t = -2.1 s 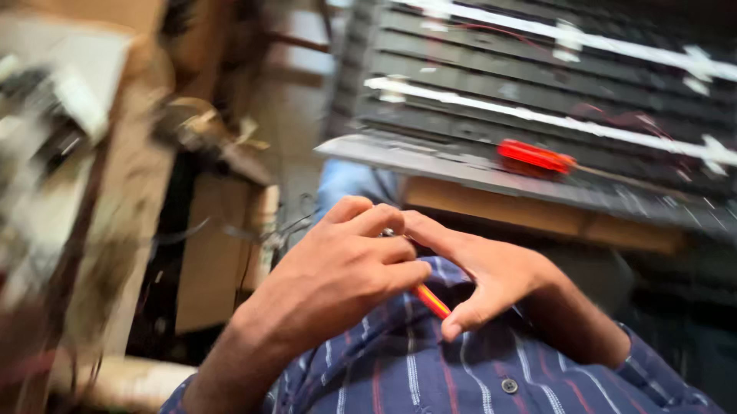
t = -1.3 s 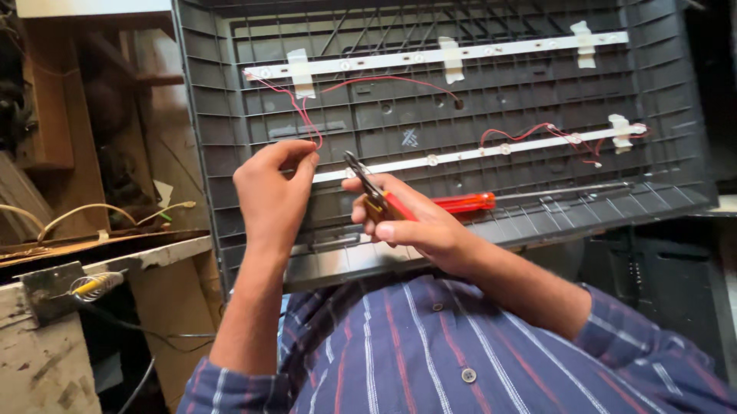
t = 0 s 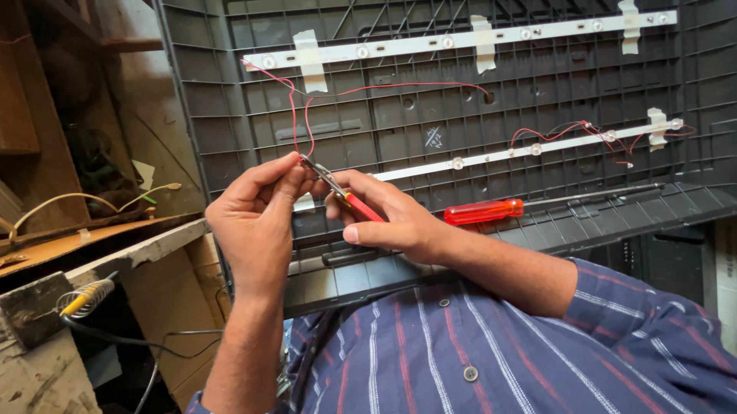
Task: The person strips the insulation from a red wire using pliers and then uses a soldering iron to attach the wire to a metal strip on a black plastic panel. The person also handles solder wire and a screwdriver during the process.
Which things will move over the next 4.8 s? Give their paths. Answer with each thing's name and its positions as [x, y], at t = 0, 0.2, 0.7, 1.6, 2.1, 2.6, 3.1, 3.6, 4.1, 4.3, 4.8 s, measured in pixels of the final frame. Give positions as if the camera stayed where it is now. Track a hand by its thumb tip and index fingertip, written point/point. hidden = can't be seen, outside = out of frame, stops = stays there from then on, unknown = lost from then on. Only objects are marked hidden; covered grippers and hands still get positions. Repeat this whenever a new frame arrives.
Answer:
red and yellow pliers: [346, 195] [344, 197] [343, 204] [374, 169] [478, 158] [490, 173] [612, 169] [606, 171] [532, 212] [536, 218] [527, 214]
long red wire: [351, 90] [352, 91] [360, 83] [398, 106] [378, 117] [400, 113] [391, 108] [402, 114] [445, 125] [450, 124] [442, 126]
short red wire with white connector: [291, 98] [292, 96] [286, 99] [325, 130] [340, 110] stops
left hand: [297, 171]/[294, 155] [298, 172]/[295, 156] [288, 172]/[286, 161] [303, 133]/[319, 100] [289, 120]/[303, 116] [443, 161]/[473, 143] [468, 149]/[462, 150] [481, 162]/[487, 159] [514, 163]/[510, 152] [519, 160]/[518, 153] [507, 166]/[508, 158]
right hand: [348, 238]/[319, 190] [348, 239]/[318, 195] [353, 247]/[320, 202] [378, 209]/[342, 157] [480, 199]/[443, 146] [495, 214]/[460, 157] [609, 205]/[586, 139] [586, 202]/[593, 133] [514, 229]/[550, 165] [515, 227]/[559, 162] [512, 228]/[540, 163]

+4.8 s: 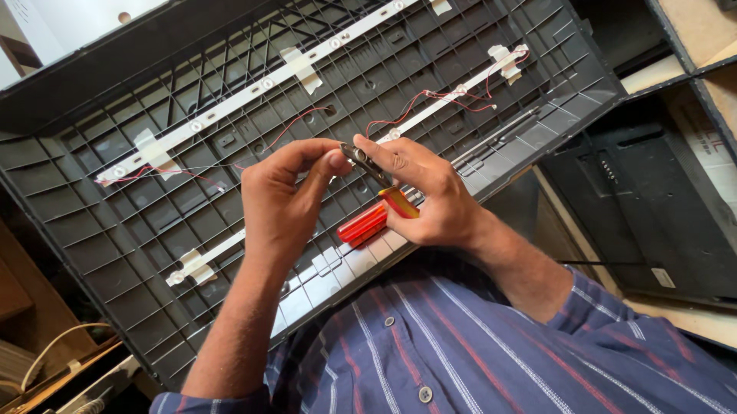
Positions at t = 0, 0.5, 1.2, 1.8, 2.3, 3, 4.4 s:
red and yellow pliers: [386, 186] [375, 192] [671, 102] [643, 168] [617, 144] [499, 132] [489, 116]
long red wire: [271, 145] [290, 129] [292, 118] [264, 144] [269, 144] [261, 148] hidden
tangled red and black wire with connector: [430, 94] [430, 94] [430, 94] [430, 94] [430, 94] [430, 94] [412, 99]
left hand: [340, 154]/[342, 145] [329, 161]/[327, 161] [315, 153]/[320, 145] [347, 157]/[354, 147] [353, 156]/[359, 148] [357, 161]/[357, 148] [346, 138]/[350, 129]
right hand: [391, 203]/[360, 139] [380, 215]/[348, 143] [712, 93]/[720, 71] [619, 165]/[676, 140] [568, 161]/[649, 114] [485, 158]/[490, 86] [480, 135]/[502, 74]

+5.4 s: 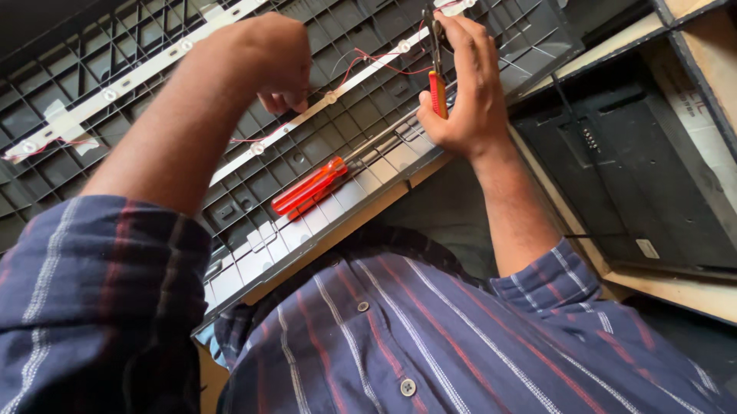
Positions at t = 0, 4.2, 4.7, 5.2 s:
right hand: [431, 92]/[443, 23] [264, 130]/[245, 97] [245, 143]/[225, 117] [257, 176]/[231, 160]

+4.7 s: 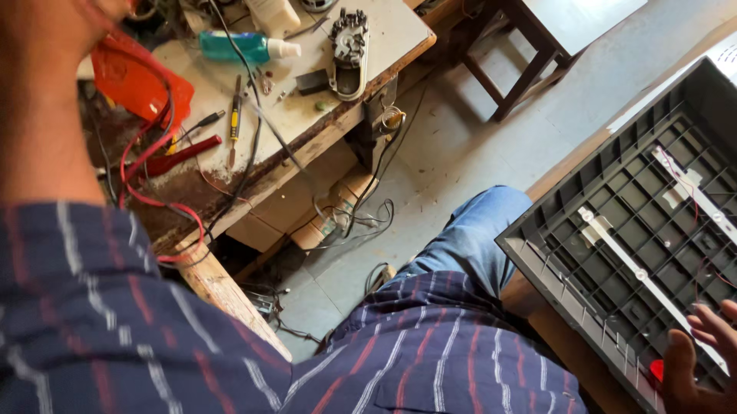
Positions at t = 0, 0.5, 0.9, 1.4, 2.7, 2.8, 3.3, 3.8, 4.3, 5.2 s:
round yellow flux tin: hidden [145, 141] hidden hidden hidden [100, 63] [605, 286] [574, 265] stops
right hand: [673, 331]/[702, 320] [651, 345]/[676, 333] [613, 335]/[634, 323] [611, 356]/[629, 343] [577, 355]/[595, 337] [577, 354]/[593, 333] [601, 409]/[622, 395] outside/[673, 413] [619, 374]/[633, 369] [617, 389]/[628, 381]

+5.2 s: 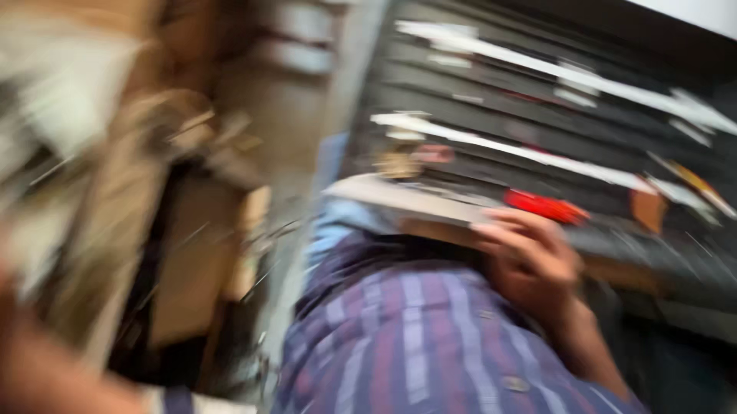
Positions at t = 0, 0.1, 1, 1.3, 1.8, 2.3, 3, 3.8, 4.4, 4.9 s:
small metal blade: hidden hidden hidden hidden [604, 203] [592, 211] stops
left hand: [91, 174]/[77, 165] [251, 164]/[241, 151] [540, 251]/[564, 210] [572, 253]/[566, 187] [567, 257]/[564, 191] [562, 255]/[567, 196] stops
right hand: [485, 239]/[485, 229] [482, 252]/[475, 241] [605, 234]/[606, 211] [593, 196]/[599, 185] [588, 194]/[598, 185] [580, 207]/[591, 204] [577, 199]/[594, 199] stops

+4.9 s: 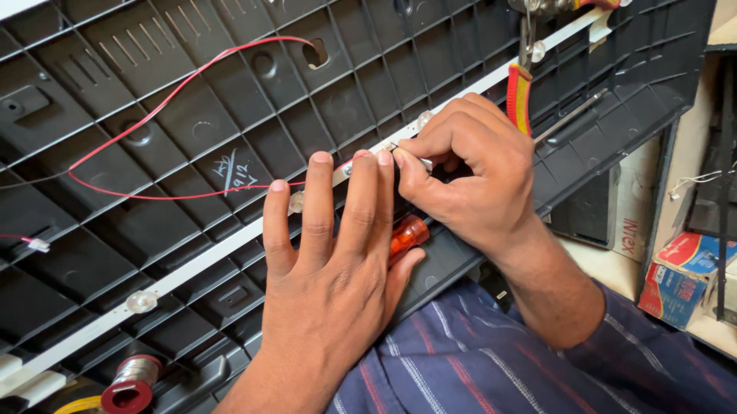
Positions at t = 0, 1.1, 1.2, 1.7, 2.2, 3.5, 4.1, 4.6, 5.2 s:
small metal blade: [421, 162] [422, 163] [424, 163] [422, 163] [424, 160] [423, 162] [421, 161] [461, 145] hidden
left hand: [414, 252]/[376, 161] [416, 252]/[377, 162] [417, 251]/[380, 159] [417, 251]/[377, 161] [417, 252]/[380, 162] [416, 252]/[379, 162] [415, 250]/[376, 160] [419, 249]/[378, 151] [412, 240]/[370, 140]
right hand: [397, 152]/[417, 149] [398, 153]/[418, 154] [402, 150]/[420, 151] [399, 150]/[417, 153] [399, 150]/[419, 149] [401, 150]/[420, 153] [396, 151]/[416, 150] [435, 141]/[435, 114] [426, 171]/[392, 111]

